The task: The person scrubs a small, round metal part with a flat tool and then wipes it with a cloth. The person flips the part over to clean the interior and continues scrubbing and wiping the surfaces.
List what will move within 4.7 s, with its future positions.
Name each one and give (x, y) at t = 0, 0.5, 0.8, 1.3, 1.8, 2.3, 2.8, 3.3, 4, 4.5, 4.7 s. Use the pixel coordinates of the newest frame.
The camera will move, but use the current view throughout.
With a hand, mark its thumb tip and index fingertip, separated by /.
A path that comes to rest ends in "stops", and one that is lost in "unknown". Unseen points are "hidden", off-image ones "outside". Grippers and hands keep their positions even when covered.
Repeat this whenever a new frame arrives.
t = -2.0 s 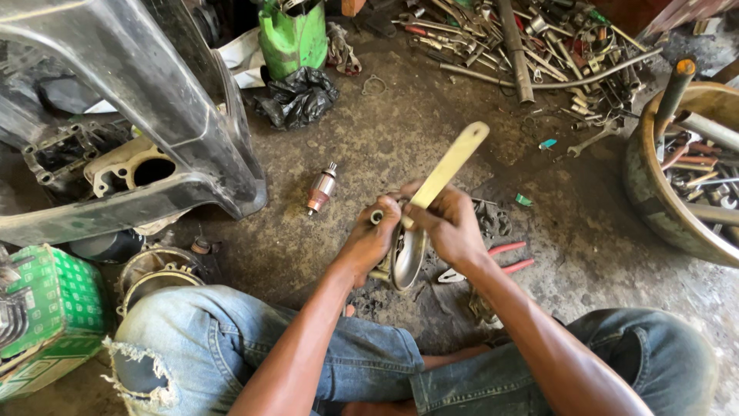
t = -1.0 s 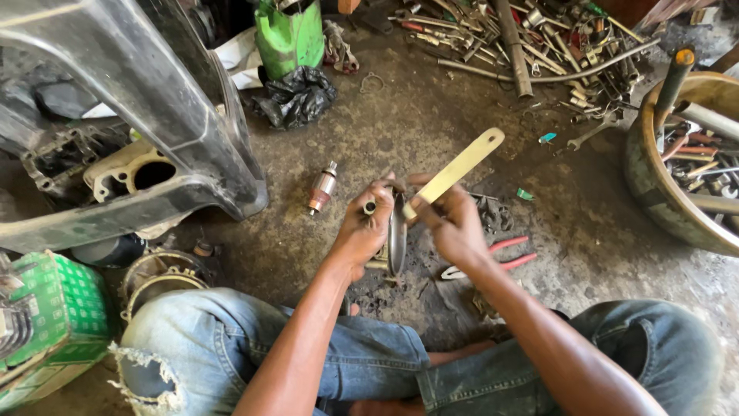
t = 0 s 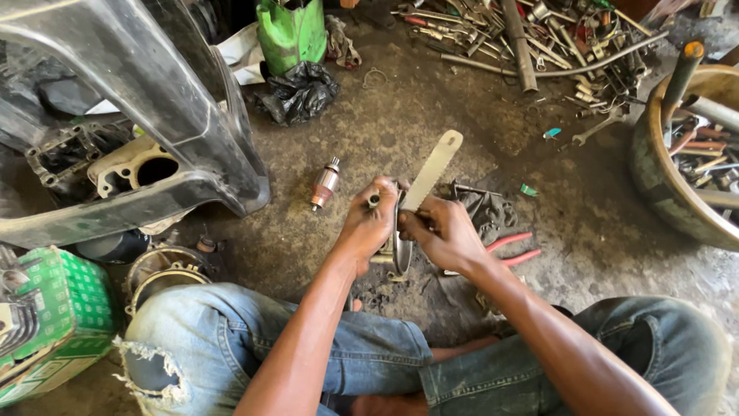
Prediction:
round metal cover: (397, 233) (391, 238) (390, 235) (393, 235) (390, 236) (391, 237) (390, 243) stops
flat metal scraper blade: (431, 172) (429, 173) (419, 176) (435, 162) (416, 175) (435, 164) (419, 178) (429, 180) (421, 184) (422, 186) (427, 178)
left hand: (391, 184)/(408, 196) (398, 187)/(408, 201) (394, 186)/(406, 195) (387, 181)/(405, 197) (388, 182)/(402, 198) (379, 174)/(403, 198) (383, 180)/(404, 207) (389, 184)/(407, 209) (373, 176)/(396, 204) (373, 173)/(396, 204) (380, 177)/(392, 202)
right hand: (407, 219)/(405, 214) (408, 217)/(406, 216) (401, 221)/(395, 209) (404, 205)/(399, 191) (395, 222)/(389, 216) (407, 204)/(399, 201) (398, 223)/(392, 213) (403, 216)/(396, 213) (407, 229)/(399, 225) (399, 231)/(396, 229) (400, 214)/(392, 213)

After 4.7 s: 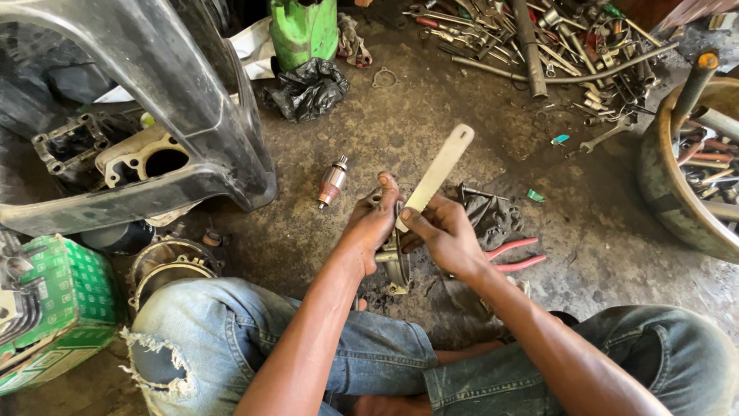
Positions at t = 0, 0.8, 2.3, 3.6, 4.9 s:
round metal cover: (395, 246) (388, 245) (395, 244) (383, 233) (393, 244)
flat metal scraper blade: (435, 177) (408, 195) (428, 174) (435, 172) (409, 182)
left hand: (388, 175)/(399, 200) (379, 176)/(401, 207) (377, 175)/(400, 211) (358, 163)/(382, 194) (376, 174)/(396, 204)
right hand: (407, 213)/(399, 212) (395, 244)/(391, 239) (401, 222)/(398, 216) (437, 222)/(435, 208) (406, 233)/(428, 229)

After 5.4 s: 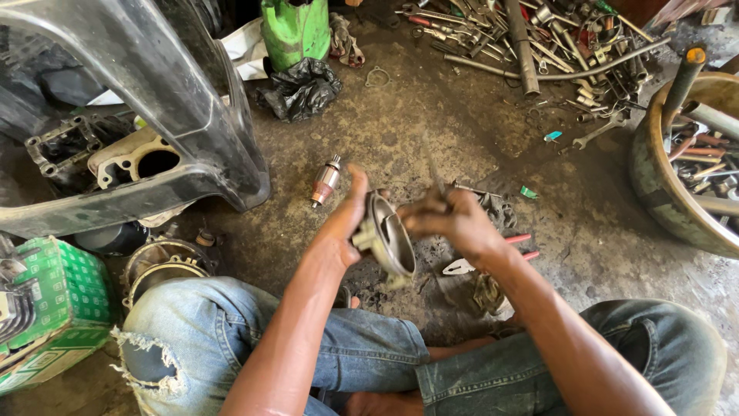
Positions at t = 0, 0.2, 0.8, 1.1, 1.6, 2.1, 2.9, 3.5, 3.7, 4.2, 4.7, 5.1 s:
round metal cover: (388, 237) (391, 216) (402, 235) (403, 234) (404, 238) (403, 241) (402, 242) (388, 219) (361, 201) (356, 197) (358, 198) (347, 196)
flat metal scraper blade: (438, 185) (454, 164) (440, 155) (406, 147) (431, 171) (434, 166) (430, 180) (445, 185) (455, 183) (442, 197) (437, 203) (447, 197)
left hand: (353, 166)/(386, 194) (353, 167)/(383, 190) (359, 178)/(416, 194) (363, 178)/(415, 194) (367, 179)/(404, 200) (373, 183)/(410, 202) (374, 181)/(412, 199) (344, 173)/(390, 175) (312, 184)/(353, 153) (309, 187)/(338, 153) (307, 183)/(340, 152) (289, 183)/(335, 157)
right hand: (417, 221)/(412, 219) (396, 222)/(427, 225) (435, 180)/(433, 177) (422, 175)/(412, 179) (401, 190)/(399, 193) (400, 190)/(400, 194) (399, 203)/(400, 203) (413, 221)/(412, 215) (424, 200)/(420, 209) (409, 209)/(406, 213) (407, 219)/(399, 220) (409, 207)/(405, 210)

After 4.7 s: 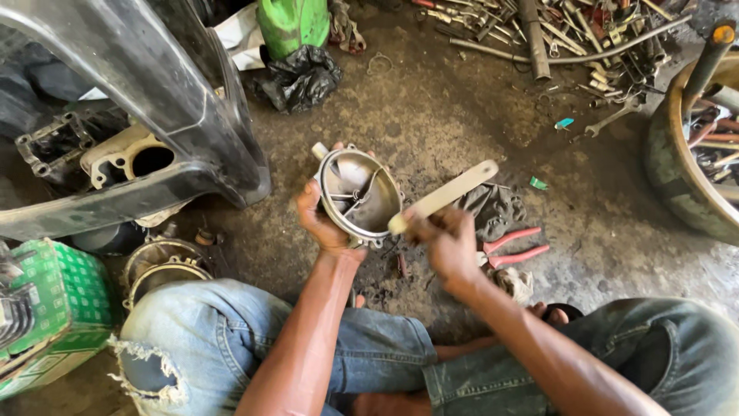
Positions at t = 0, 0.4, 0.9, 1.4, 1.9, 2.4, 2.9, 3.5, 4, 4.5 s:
round metal cover: (359, 193) (347, 192) (355, 196) (361, 199) (370, 204) (372, 206) (373, 206) (367, 203) (362, 199) (361, 200)
flat metal scraper blade: (443, 196) (454, 190) (460, 181) (453, 178) (465, 157) (464, 159) (468, 160) (464, 168) (470, 169) (472, 180)
left hand: (305, 179)/(340, 145) (286, 180)/(334, 150) (291, 182)/(346, 154) (298, 181)/(355, 156) (311, 172)/(368, 151) (316, 170)/(387, 155) (311, 174)/(380, 156) (302, 178)/(369, 157) (297, 182)/(364, 153) (296, 188)/(362, 157)
right hand: (411, 214)/(403, 215) (413, 202)/(409, 204) (422, 192)/(417, 194) (414, 194)/(409, 195) (435, 180)/(427, 185) (429, 192)/(426, 193) (431, 193)/(427, 194) (424, 200)/(423, 195) (427, 197)/(426, 194) (421, 201)/(420, 189)

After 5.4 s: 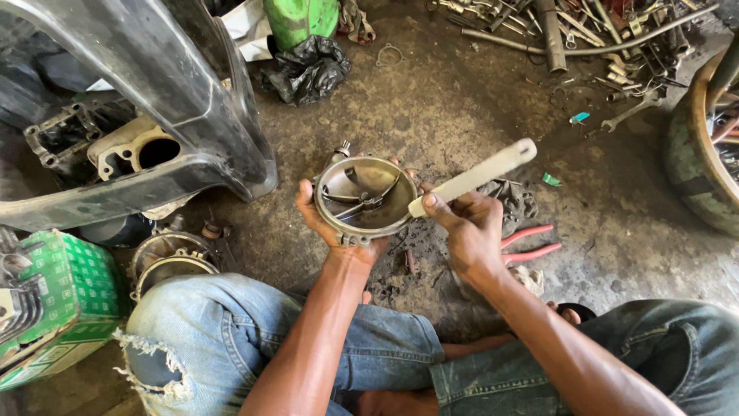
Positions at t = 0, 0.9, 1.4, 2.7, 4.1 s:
flat metal scraper blade: (472, 178) (467, 181) (461, 188) (461, 185) (512, 152)
left hand: (298, 181)/(361, 154) (300, 186)/(349, 158) (300, 183)/(343, 155) (314, 167)/(366, 138) (304, 151)/(371, 139)
right hand: (426, 199)/(423, 190) (420, 200)/(418, 198) (417, 209)/(415, 204) (418, 214)/(416, 208) (463, 181)/(460, 179)

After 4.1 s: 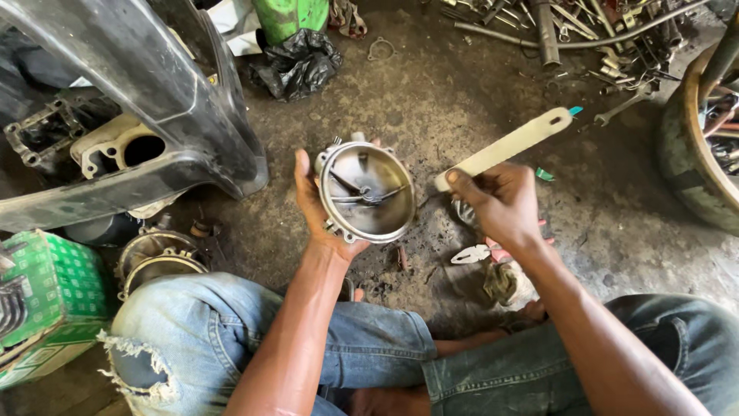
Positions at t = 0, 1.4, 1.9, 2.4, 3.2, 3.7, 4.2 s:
round metal cover: (367, 192) (362, 195) (395, 201) (402, 220) (395, 203) (364, 189) (349, 187)
flat metal scraper blade: (505, 149) (511, 154) (470, 171) (447, 189) (425, 205) (500, 153) (424, 270)
left hand: (294, 150)/(361, 137) (315, 147)/(375, 146) (343, 160)/(396, 160) (357, 167)/(413, 177) (327, 180)/(402, 168) (295, 167)/(367, 142) (275, 162)/(347, 132)
right hand: (455, 179)/(452, 177) (459, 179)/(458, 177) (427, 187)/(421, 187) (400, 202)/(403, 193) (376, 217)/(384, 209) (453, 179)/(453, 169) (506, 254)/(519, 244)

